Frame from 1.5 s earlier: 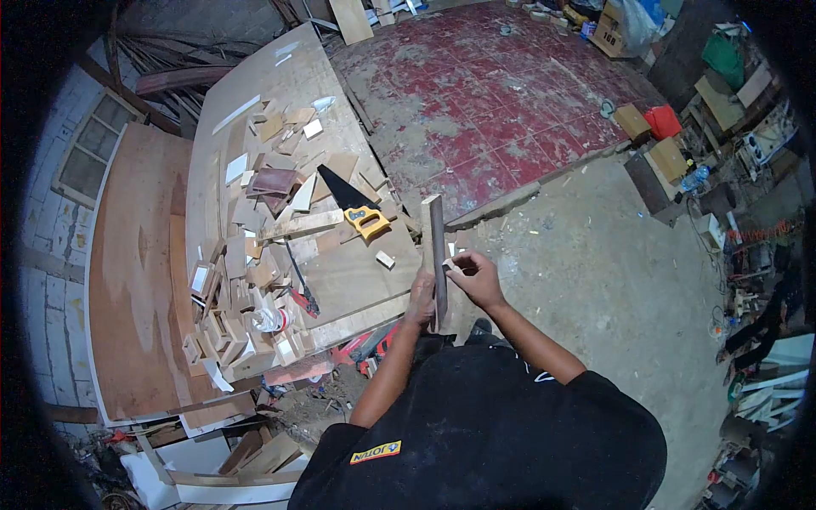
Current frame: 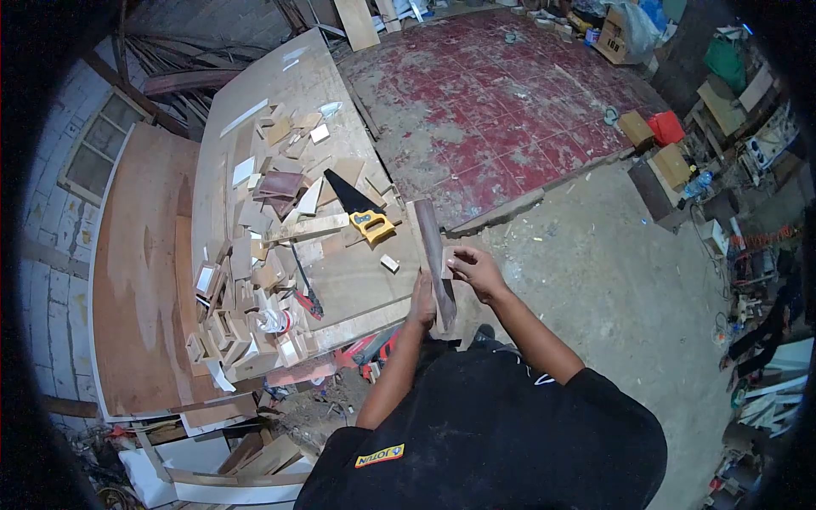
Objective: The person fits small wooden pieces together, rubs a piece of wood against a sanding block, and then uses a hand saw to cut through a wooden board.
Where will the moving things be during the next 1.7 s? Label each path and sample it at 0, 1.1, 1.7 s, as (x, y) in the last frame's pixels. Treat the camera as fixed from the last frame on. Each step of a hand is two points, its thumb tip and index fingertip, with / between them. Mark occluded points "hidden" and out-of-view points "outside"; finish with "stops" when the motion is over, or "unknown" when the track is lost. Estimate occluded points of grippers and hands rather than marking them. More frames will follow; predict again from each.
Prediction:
right hand: (449, 261)/(448, 251) (454, 288)/(442, 258) (449, 283)/(444, 258)

